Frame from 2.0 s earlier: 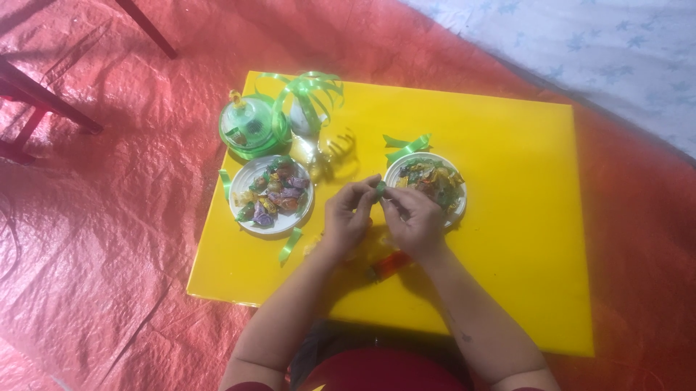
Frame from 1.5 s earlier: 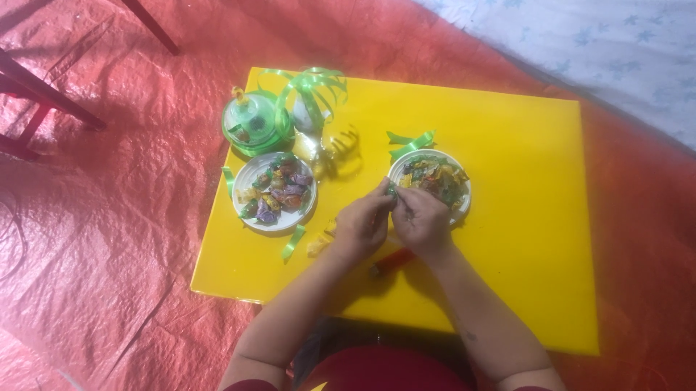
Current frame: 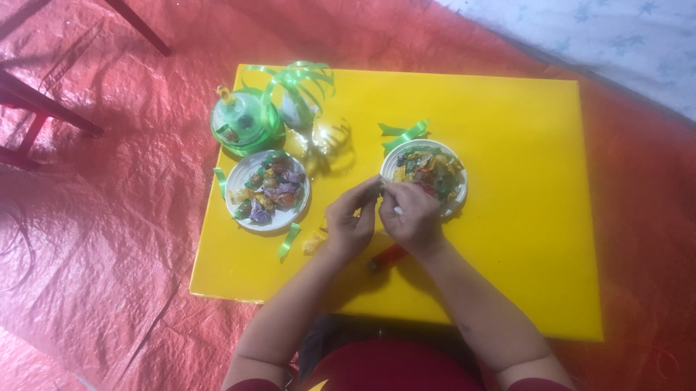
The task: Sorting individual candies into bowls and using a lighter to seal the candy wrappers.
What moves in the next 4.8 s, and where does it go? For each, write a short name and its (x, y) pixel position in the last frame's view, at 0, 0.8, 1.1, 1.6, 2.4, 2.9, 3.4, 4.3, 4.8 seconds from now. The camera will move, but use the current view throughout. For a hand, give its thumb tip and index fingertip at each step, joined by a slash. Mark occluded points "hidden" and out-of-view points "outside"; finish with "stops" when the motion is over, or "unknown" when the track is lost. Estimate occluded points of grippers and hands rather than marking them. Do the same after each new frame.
green wrapped candy: (381, 187) (368, 195) (368, 194) (358, 204) (363, 220) hidden hidden hidden hidden
left hand: (376, 193)/(379, 177) (363, 181)/(362, 174) (364, 201)/(368, 176) (353, 197)/(363, 188) (366, 207)/(368, 208) (384, 211)/(374, 219) (366, 196)/(360, 212) (369, 198)/(365, 207) (367, 199)/(363, 217)
right hand: (385, 192)/(381, 187) (371, 200)/(370, 184) (374, 200)/(379, 189) (360, 218)/(364, 212) (363, 216)/(367, 213) (368, 222)/(371, 219) (363, 218)/(368, 224) (362, 224)/(368, 220) (359, 221)/(363, 225)

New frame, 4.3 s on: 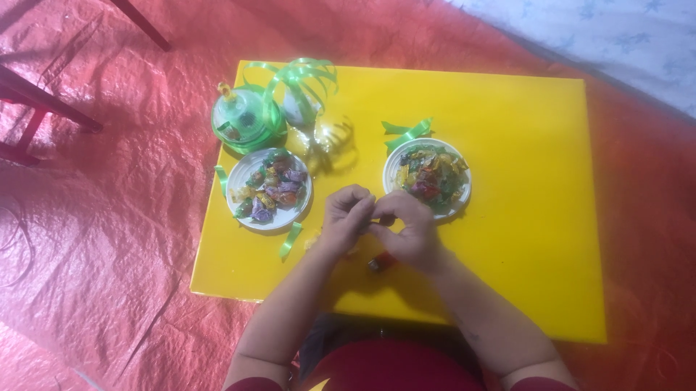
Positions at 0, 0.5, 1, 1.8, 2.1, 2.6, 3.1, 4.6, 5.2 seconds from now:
green wrapped candy: hidden hidden (377, 202) hidden hidden hidden (360, 182) (379, 187) (381, 183)
left hand: (372, 195)/(367, 205) (369, 196)/(365, 215) (381, 192)/(378, 192) (377, 182)/(388, 193) (375, 180)/(385, 192) (369, 181)/(380, 193) (345, 171)/(362, 171) (376, 192)/(378, 167) (378, 195)/(382, 171)
right hand: (364, 222)/(370, 218) (361, 219)/(365, 223) (381, 200)/(383, 211) (371, 193)/(378, 199) (375, 194)/(381, 198) (369, 199)/(371, 201) (373, 199)/(378, 196) (389, 184)/(386, 180) (383, 189)/(380, 180)

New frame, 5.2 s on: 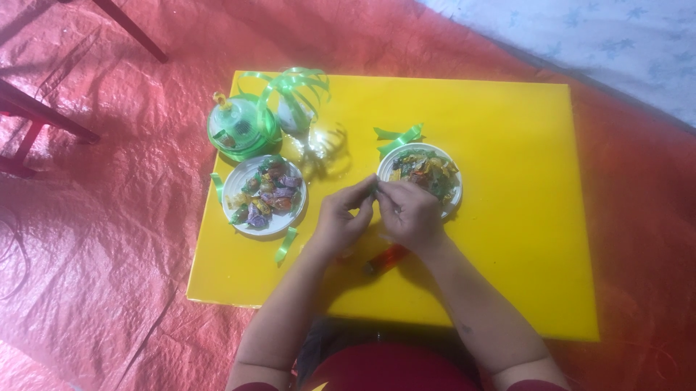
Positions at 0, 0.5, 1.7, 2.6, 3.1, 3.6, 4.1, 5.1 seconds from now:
green wrapped candy: (374, 187) hidden hidden (365, 190) (361, 203) hidden hidden hidden
left hand: (372, 199)/(375, 175) (373, 206)/(382, 185) (375, 196)/(380, 181) (353, 183)/(369, 178) (355, 181)/(364, 185) (363, 202)/(372, 192) (361, 203)/(354, 220) (354, 195)/(350, 221)
right hand: (376, 193)/(373, 184) (379, 199)/(376, 195) (379, 199)/(373, 191) (373, 195)/(368, 191) (366, 201)/(362, 193) (366, 207)/(367, 206) (359, 216)/(358, 217) (357, 218)/(351, 228)

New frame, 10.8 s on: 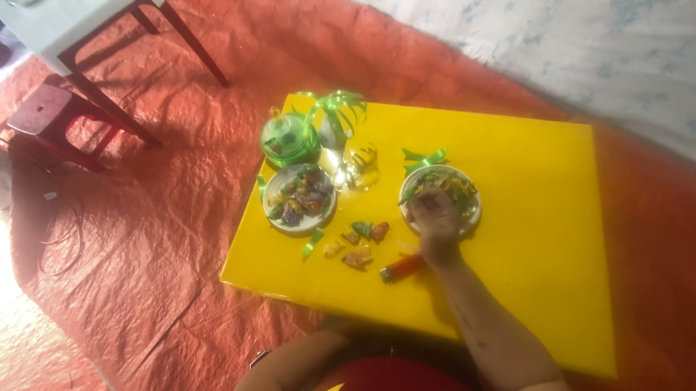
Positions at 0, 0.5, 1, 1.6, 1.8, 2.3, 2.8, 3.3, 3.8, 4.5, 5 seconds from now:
green wrapped candy: (408, 194) (408, 195) (409, 191) (401, 198) (399, 199) (401, 199) (398, 200) (390, 199) (392, 204) (388, 204) (388, 194)
right hand: (411, 201)/(415, 203) (411, 199)/(415, 201) (413, 197)/(418, 196) (406, 201)/(408, 203) (406, 204)/(407, 205) (403, 202)/(402, 203) (408, 201)/(403, 205) (396, 205)/(394, 200) (402, 205)/(396, 212) (398, 208)/(393, 215) (399, 201)/(402, 199)

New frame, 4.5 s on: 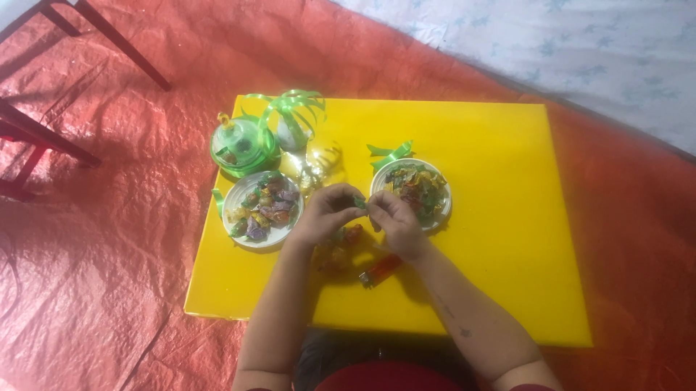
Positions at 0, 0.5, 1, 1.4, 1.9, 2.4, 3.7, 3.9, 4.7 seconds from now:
left hand: (366, 214)/(366, 205) (360, 202)/(365, 187) (367, 204)/(373, 189) (371, 207)/(375, 193) (367, 209)/(371, 207) (365, 203)/(369, 203) (367, 199)/(366, 186) (361, 199)/(363, 187) (377, 365)/(393, 351)
right hand: (371, 205)/(367, 213) (372, 199)/(375, 197) (363, 199)/(370, 207) (368, 201)/(373, 216) (370, 210)/(374, 226) (371, 208)/(371, 225) (342, 259)/(337, 256) (328, 277)/(321, 275) (383, 196)/(384, 193)

